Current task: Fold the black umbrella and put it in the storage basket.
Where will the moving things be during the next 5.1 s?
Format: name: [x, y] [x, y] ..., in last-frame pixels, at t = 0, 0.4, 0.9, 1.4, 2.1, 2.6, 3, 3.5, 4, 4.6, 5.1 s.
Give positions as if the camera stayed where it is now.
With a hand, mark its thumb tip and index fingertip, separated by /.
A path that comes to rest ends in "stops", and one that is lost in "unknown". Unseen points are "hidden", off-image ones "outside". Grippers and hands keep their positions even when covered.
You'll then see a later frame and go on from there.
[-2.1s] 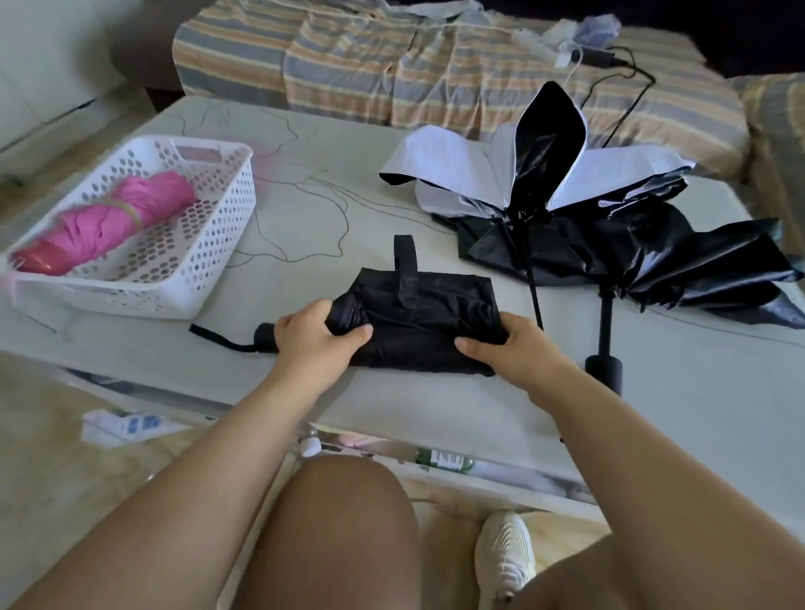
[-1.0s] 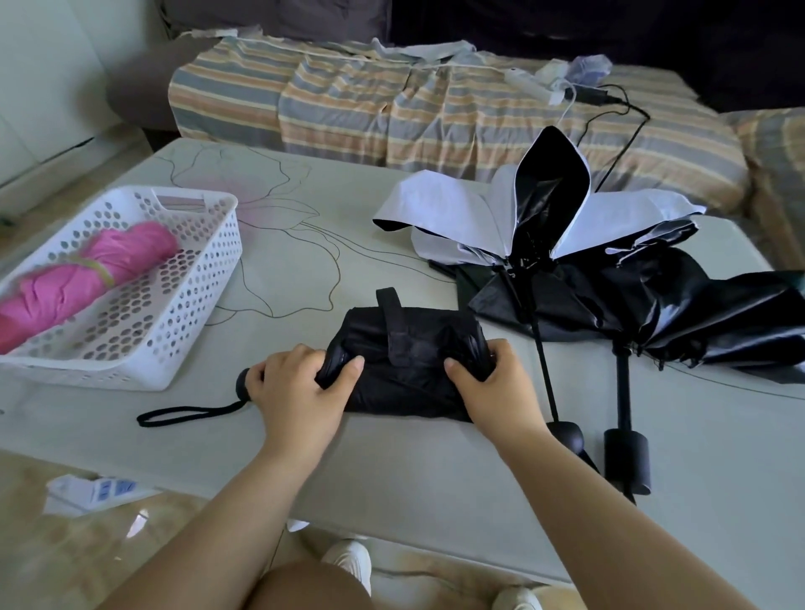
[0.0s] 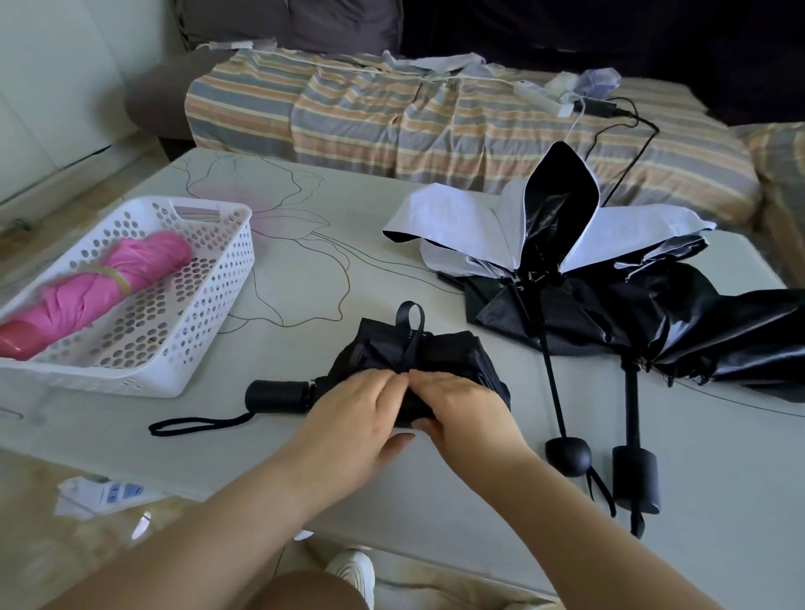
black folding umbrella: [396, 384] [393, 386] [401, 383] [431, 373] [447, 377] [449, 389] [450, 393] [432, 373] [446, 356] [517, 348] [543, 350]
left hand: [409, 433]/[394, 388] [413, 420]/[393, 394] [403, 411]/[391, 367] [404, 404]/[424, 344] [446, 416]/[458, 350] [454, 410]/[452, 373] [448, 400]/[452, 384] [455, 375]/[448, 314] [452, 377]/[452, 336] [515, 396]/[502, 310] [540, 402]/[524, 312]
right hand: [409, 405]/[392, 355] [423, 413]/[421, 377] [453, 443]/[441, 394] [499, 393]/[502, 373] [510, 382]/[511, 366] [517, 433]/[519, 407] [508, 407]/[501, 329] [456, 341]/[447, 361] [518, 301]/[502, 302] [517, 305]/[517, 307] [530, 289]/[539, 292]

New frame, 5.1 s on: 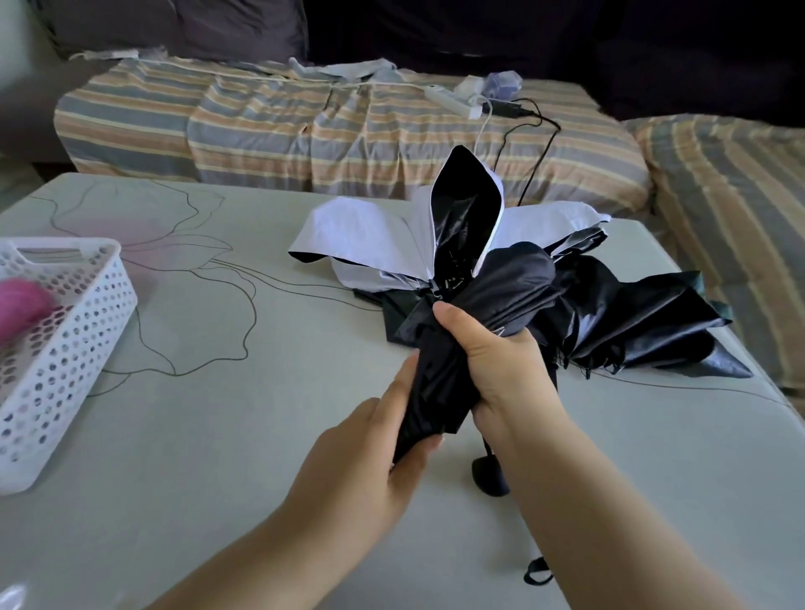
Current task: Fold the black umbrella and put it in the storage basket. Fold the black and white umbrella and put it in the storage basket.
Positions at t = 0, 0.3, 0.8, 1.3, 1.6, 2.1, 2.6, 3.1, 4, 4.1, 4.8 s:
black folding umbrella: [447, 375] [443, 377] [448, 372] [432, 383] [434, 377] [418, 379] [386, 391] [390, 396] [262, 374] [151, 373] outside
left hand: [444, 437]/[419, 337] [439, 412]/[442, 426] [443, 423]/[425, 389] [449, 399]/[470, 429] [436, 365]/[429, 405] [439, 392]/[424, 391] [386, 377]/[389, 402] [400, 389]/[396, 392] [188, 452]/[200, 398] [50, 463]/[70, 419] outside
right hand: [429, 309]/[440, 309] [428, 309]/[440, 296] [419, 329]/[444, 301] [407, 340]/[476, 227] [401, 332]/[452, 255] [406, 333]/[514, 220] [425, 359]/[422, 366] [392, 356]/[389, 360] [240, 287]/[314, 231] [117, 279]/[189, 222] [178, 421]/[147, 433]

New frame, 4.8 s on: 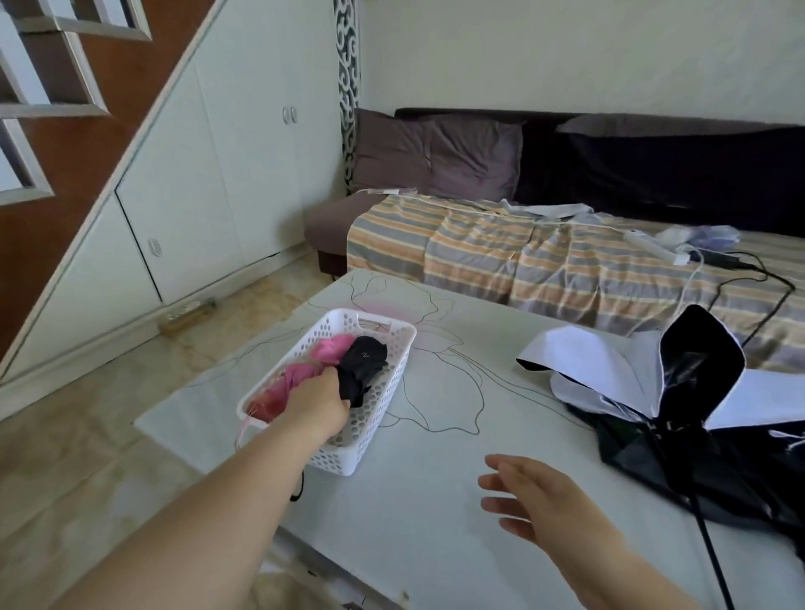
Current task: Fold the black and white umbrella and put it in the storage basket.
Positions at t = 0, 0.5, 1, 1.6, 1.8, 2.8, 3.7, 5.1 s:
black folding umbrella: [340, 390] [356, 373] stops
black and white umbrella: [686, 392] [686, 392] [697, 400] [721, 349] [666, 373] [750, 450] [707, 465] [703, 480]
left hand: [347, 396]/[334, 375] [455, 389]/[444, 354] [640, 491]/[648, 480] [663, 414]/[689, 430] [615, 455]/[644, 475] [764, 573]/[743, 565] [694, 473]/[697, 486] [707, 505]/[696, 514]
right hand: [503, 470]/[481, 471] [598, 475]/[578, 461] [694, 508]/[696, 531] [666, 490]/[661, 505] [609, 535]/[591, 512] [752, 459]/[758, 448] [713, 464]/[668, 477] [711, 484]/[721, 430]

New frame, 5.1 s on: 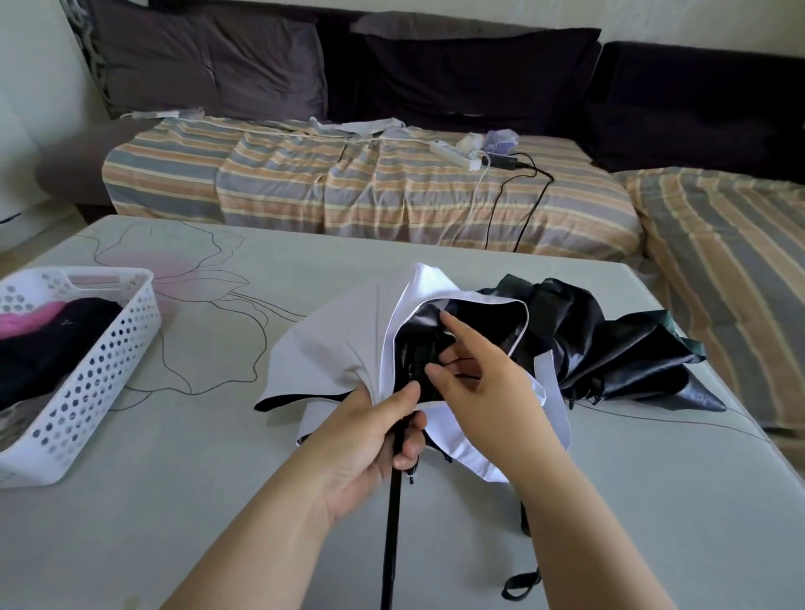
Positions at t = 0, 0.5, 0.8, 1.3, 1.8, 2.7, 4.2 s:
black and white umbrella: [409, 365] [415, 356] [431, 356] [441, 358] [426, 371] [412, 354] [411, 383]
left hand: [419, 387]/[413, 398] [431, 394]/[420, 407] [454, 419]/[450, 426] [468, 423]/[397, 352] [438, 387]/[435, 356] [392, 356]/[369, 331] [410, 382]/[345, 327]
right hand: [429, 364]/[437, 310] [450, 354]/[469, 366] [439, 377]/[454, 399] [443, 374]/[459, 393] [429, 379]/[451, 402] [450, 415]/[480, 352] [414, 393]/[366, 379]

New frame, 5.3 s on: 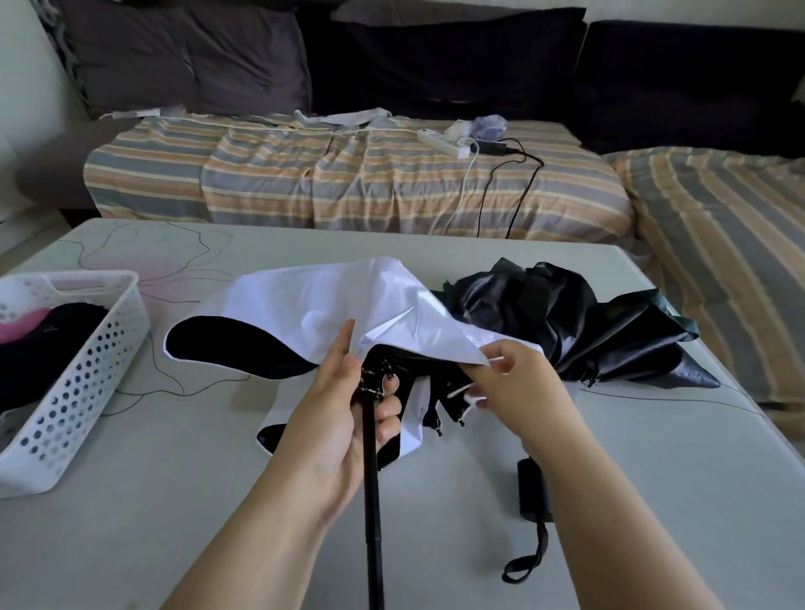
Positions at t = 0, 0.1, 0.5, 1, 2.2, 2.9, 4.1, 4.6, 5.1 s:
black and white umbrella: [375, 352] [374, 352] [387, 372] [376, 369] [356, 351] [364, 361] [380, 382] [374, 384] [380, 391]
left hand: [358, 348]/[365, 306] [362, 349]/[372, 313] [376, 367]/[404, 368] [381, 373]/[380, 358] [368, 360]/[337, 309] [383, 375]/[360, 332] [397, 393]/[411, 361] [396, 397]/[408, 374] [399, 404]/[402, 348]
right hand: [454, 356]/[464, 366] [441, 359]/[442, 381] [394, 381]/[423, 402] [458, 365]/[444, 358] [390, 373]/[395, 385] [384, 394]/[369, 394] [436, 395]/[391, 361] [411, 401]/[382, 359] [418, 378]/[388, 329]

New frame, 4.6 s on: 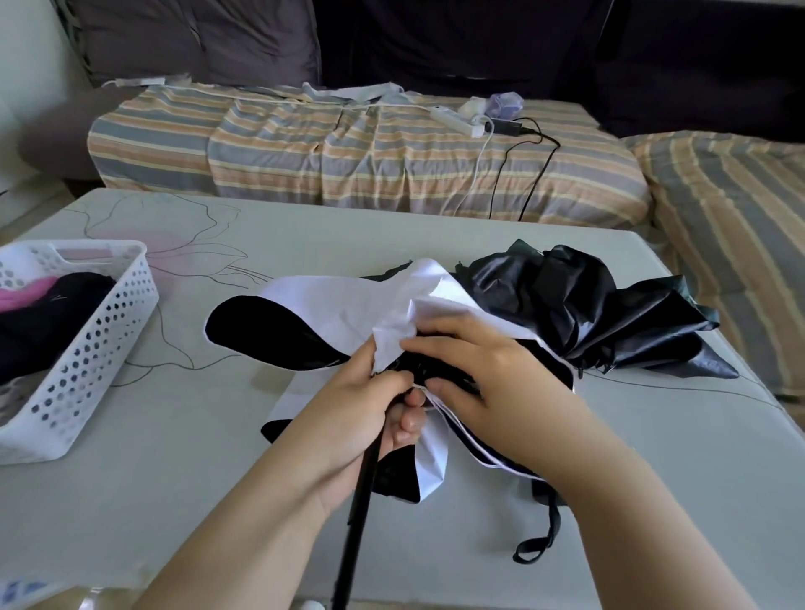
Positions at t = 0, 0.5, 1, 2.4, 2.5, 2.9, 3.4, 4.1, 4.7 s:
black and white umbrella: [392, 362] [398, 370] [415, 378] [354, 348] [358, 339] [354, 338] [343, 347] [376, 355] [391, 406]
left hand: [414, 377]/[428, 353] [416, 383]/[420, 328] [426, 380]/[448, 351] [346, 333]/[333, 338] [348, 335]/[335, 339] [333, 336]/[322, 334] [329, 333]/[318, 331] [401, 383]/[402, 315] [407, 386]/[410, 394]
right hand: [431, 380]/[402, 337] [440, 357]/[410, 306] [417, 408]/[401, 326] [443, 359]/[430, 352] [447, 344]/[435, 289] [442, 361]/[428, 291] [402, 440]/[436, 420] [444, 368]/[427, 330] [394, 415]/[366, 367]

